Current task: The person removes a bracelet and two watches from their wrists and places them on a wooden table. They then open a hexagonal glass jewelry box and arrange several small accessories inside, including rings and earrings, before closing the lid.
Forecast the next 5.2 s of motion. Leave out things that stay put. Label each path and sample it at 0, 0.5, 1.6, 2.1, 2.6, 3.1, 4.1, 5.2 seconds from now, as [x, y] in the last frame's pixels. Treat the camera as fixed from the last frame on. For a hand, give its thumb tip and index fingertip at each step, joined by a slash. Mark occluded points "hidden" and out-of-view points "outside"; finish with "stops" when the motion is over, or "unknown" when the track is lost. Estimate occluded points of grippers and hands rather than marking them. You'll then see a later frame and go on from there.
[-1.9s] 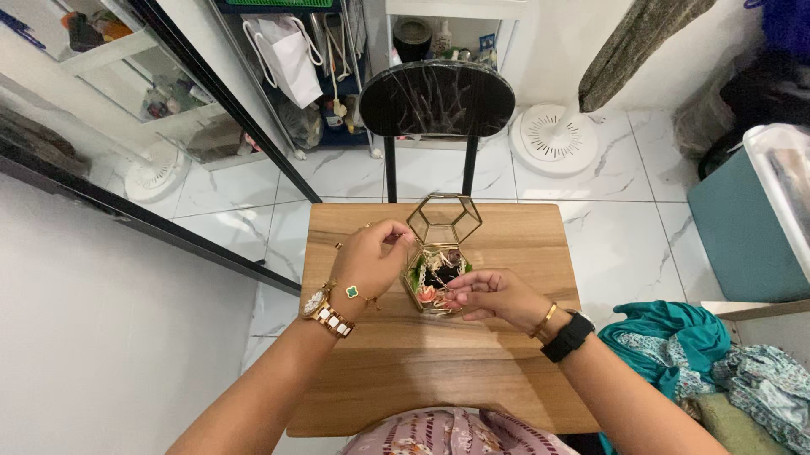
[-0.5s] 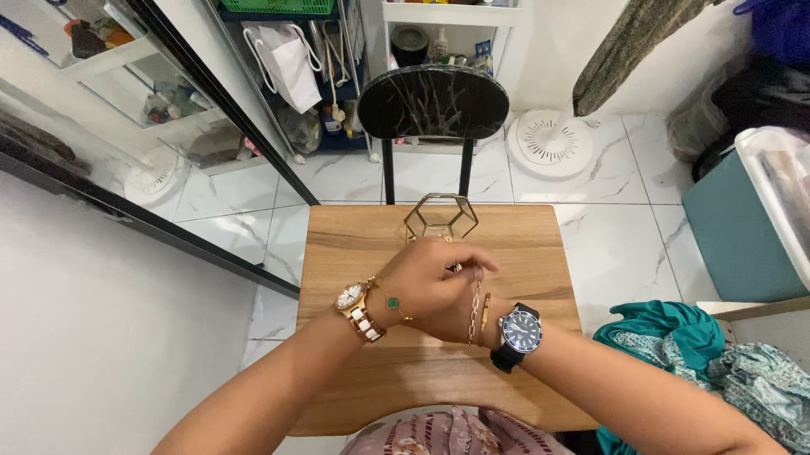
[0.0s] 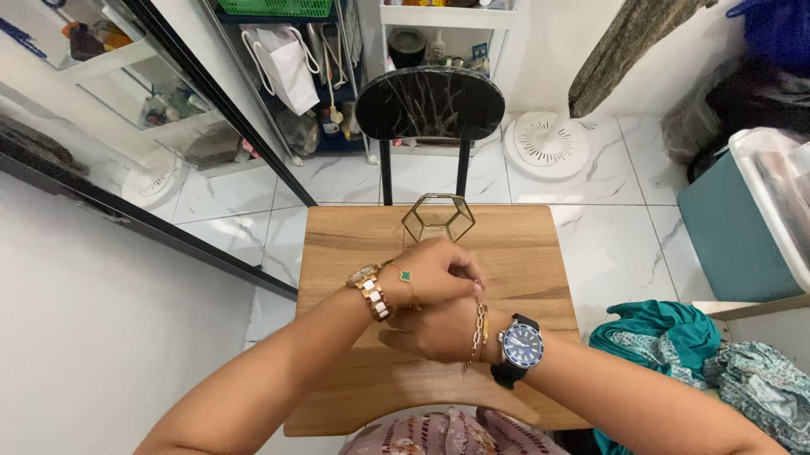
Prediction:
gold chain-link bracelet: [477, 332] [516, 301] [488, 318] [488, 317] [495, 314] [511, 322] [525, 301] [520, 310]
gold bracelet with clover charms: [405, 276] [362, 303] [395, 333] [399, 340] [396, 346] [378, 339] [368, 310] [374, 320]
thin gold ring: hidden hidden [401, 263] [396, 284] [415, 258] [463, 249] [468, 237] [460, 247]
wide gold multi-band ring: hidden [458, 248] [434, 264] [429, 278] [446, 261] [486, 262] [495, 247] [490, 256]
left hand: [474, 293]/[479, 290] [418, 251]/[430, 240] [483, 317]/[490, 275] [439, 285]/[458, 270] [457, 305]/[450, 281] [425, 304]/[427, 248] [404, 286]/[423, 234] [424, 297]/[434, 236]
right hand: [406, 340]/[386, 334] [420, 289]/[431, 280] [411, 281]/[372, 255] [396, 305]/[361, 284] [406, 292]/[390, 250] [431, 298]/[437, 239] [446, 295]/[434, 240] [440, 305]/[430, 252]

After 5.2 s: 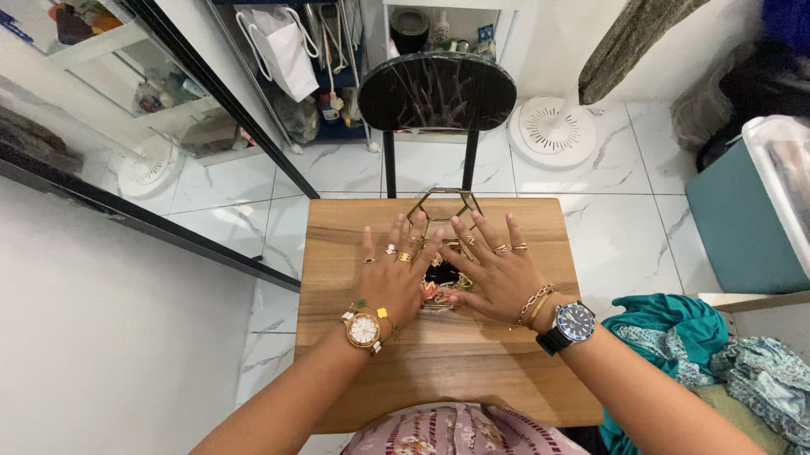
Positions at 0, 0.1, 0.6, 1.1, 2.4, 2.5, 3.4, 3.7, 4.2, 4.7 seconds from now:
gold chain-link bracelet: [532, 305] [532, 304] [519, 291] [499, 295] [449, 257] [441, 276] [443, 294] [442, 298] hidden hidden
gold bracelet with clover charms: [381, 312] [381, 313] [378, 333] [383, 327] [365, 287] [360, 289] [374, 305] [369, 305] [397, 297] [401, 308]
wide gold multi-band ring: [500, 249] [500, 250] [484, 233] [455, 248] hidden hidden hidden hidden hidden hidden
left hand: [431, 290]/[442, 228] [433, 292]/[444, 230] [481, 313]/[467, 308] [481, 338]/[485, 335] [447, 255]/[453, 247] [439, 260]/[441, 253] [422, 300]/[427, 297] [430, 291]/[423, 288] [432, 265]/[437, 250] [449, 293]/[451, 269]
right hand: [448, 299]/[439, 244] [449, 297]/[440, 244] [447, 274]/[430, 229] [428, 290]/[410, 248] [450, 266]/[448, 271] [455, 268]/[449, 272] [464, 284]/[462, 281] [461, 285]/[462, 284] [422, 313]/[411, 295] [423, 312]/[426, 320]

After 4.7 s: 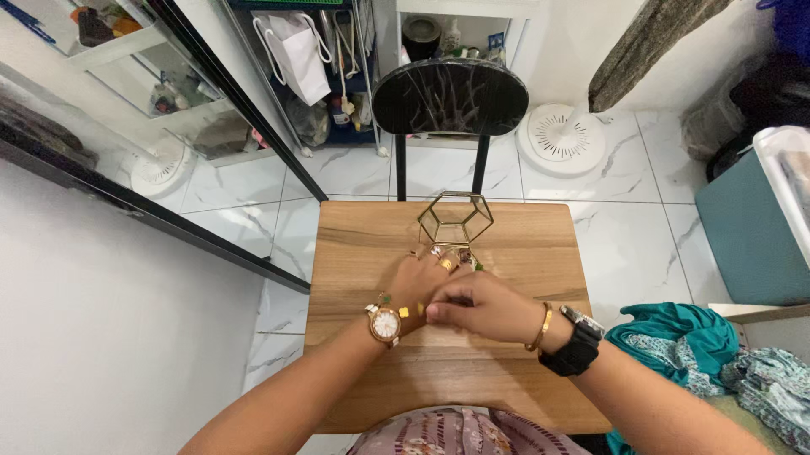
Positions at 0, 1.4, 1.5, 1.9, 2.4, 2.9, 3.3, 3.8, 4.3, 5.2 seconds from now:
gold bracelet with clover charms: [408, 311] [463, 260] [460, 262] [456, 257] [447, 269] [454, 282] [458, 281] hidden hidden hidden
left hand: [454, 296]/[457, 273] [408, 257]/[421, 263] [406, 258]/[420, 258] [392, 246]/[408, 245] [395, 249]/[411, 243] [442, 280]/[443, 278] [447, 289]/[444, 284] [490, 315]/[492, 306] [503, 321]/[490, 315] [492, 320]/[491, 318]
right hand: [430, 315]/[432, 323] [513, 248]/[495, 250] [513, 252]/[496, 255] [510, 257]/[494, 259] [494, 266]/[485, 267] [466, 288]/[464, 276] [473, 287]/[463, 262] [486, 240]/[468, 235] [470, 224]/[476, 198] [448, 244]/[438, 231]

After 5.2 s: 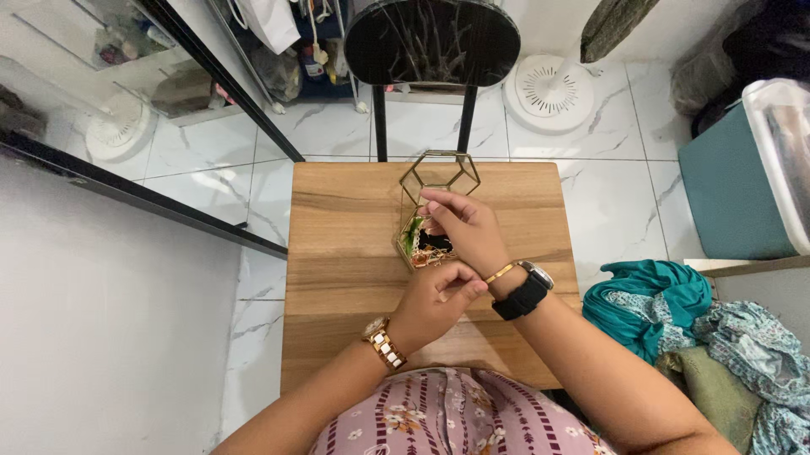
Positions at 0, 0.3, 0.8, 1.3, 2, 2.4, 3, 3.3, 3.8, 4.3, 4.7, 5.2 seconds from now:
wide gold multi-band ring: hidden hidden hidden [446, 252] [391, 280] [369, 345] [389, 389] [391, 396] [407, 392] [449, 423] [431, 374] [441, 275]
left hand: [481, 286]/[479, 284] [483, 291]/[479, 295] [480, 304]/[477, 304] [424, 269]/[435, 264] [484, 258]/[498, 259] [461, 284]/[470, 283] [470, 298]/[453, 298] [468, 298]/[449, 298] [481, 290]/[464, 297] [483, 291]/[484, 310] [471, 280]/[483, 303] [441, 255]/[452, 243]
right hand: [435, 208]/[425, 194] [433, 214]/[423, 202] [429, 227]/[419, 211] [407, 292]/[408, 286] [382, 322]/[412, 308] [387, 370]/[395, 355] [396, 408]/[407, 377] [392, 403]/[408, 378] [407, 385]/[419, 372] [411, 390]/[436, 381] [384, 373]/[416, 376] [414, 309]/[411, 299]

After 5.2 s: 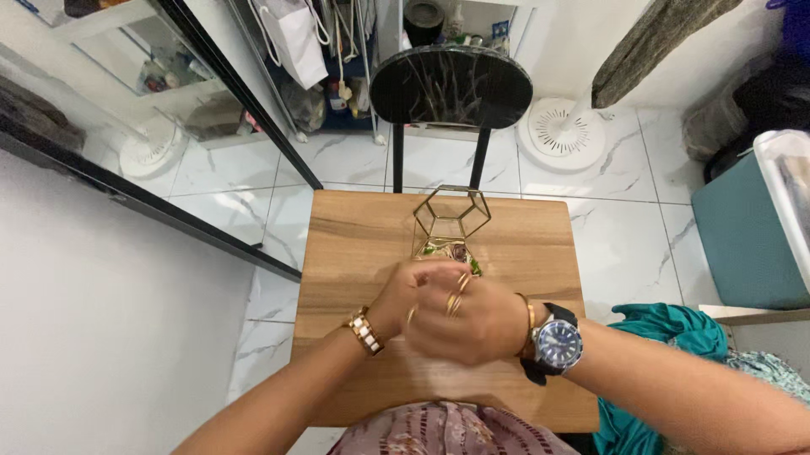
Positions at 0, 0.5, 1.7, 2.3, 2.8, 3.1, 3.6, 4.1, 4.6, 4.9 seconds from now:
wide gold multi-band ring: [453, 303] [498, 274] hidden [506, 258] [478, 276] [464, 292] [456, 299] [458, 311] [463, 298] [471, 293]
left hand: [454, 284]/[465, 274] [436, 276]/[446, 258] [449, 281]/[445, 262] [424, 271]/[432, 264] [449, 266]/[457, 272] [451, 277]/[470, 277] [449, 307]/[454, 293] [449, 320]/[464, 302] [449, 306]/[459, 286] [456, 302]/[470, 280]
right hand: [426, 334]/[423, 324] [443, 320]/[430, 278] [458, 279]/[456, 270] [454, 291]/[450, 252] [429, 355]/[402, 311] [430, 386]/[396, 349] [448, 437]/[393, 350] [452, 451]/[395, 383] [458, 436]/[399, 365] [468, 431]/[414, 363]

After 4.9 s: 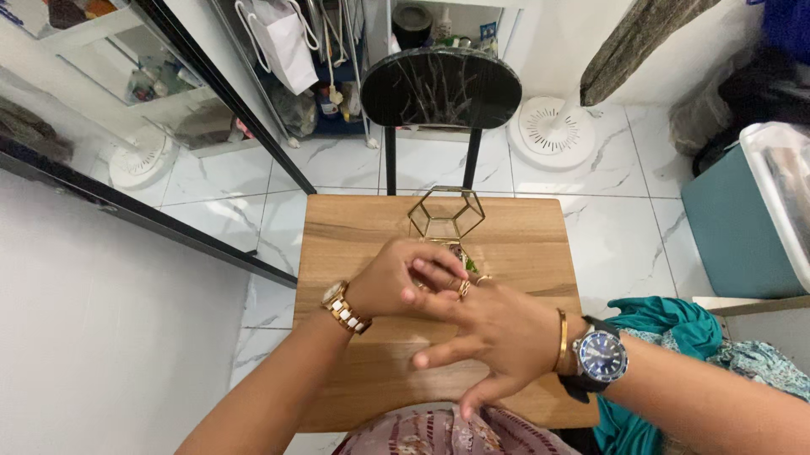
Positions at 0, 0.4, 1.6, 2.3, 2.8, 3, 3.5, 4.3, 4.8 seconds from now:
wide gold multi-band ring: [463, 288] [479, 266] hidden [450, 274] [437, 257] [438, 261] [441, 261] hidden hidden
left hand: [448, 298]/[461, 276] [472, 284]/[478, 244] [447, 294]/[433, 248] [450, 288]/[445, 249] [436, 269]/[426, 238] [443, 261]/[439, 236] [443, 272]/[439, 253] [411, 267]/[415, 258] [410, 271]/[414, 260]
right hand: [466, 424]/[409, 360] [480, 399]/[448, 327] [495, 371]/[452, 260] [519, 286]/[463, 206] [446, 258]/[437, 240] [448, 264]/[447, 261] [446, 270]/[445, 269] [448, 279]/[439, 267] [440, 266]/[438, 259]

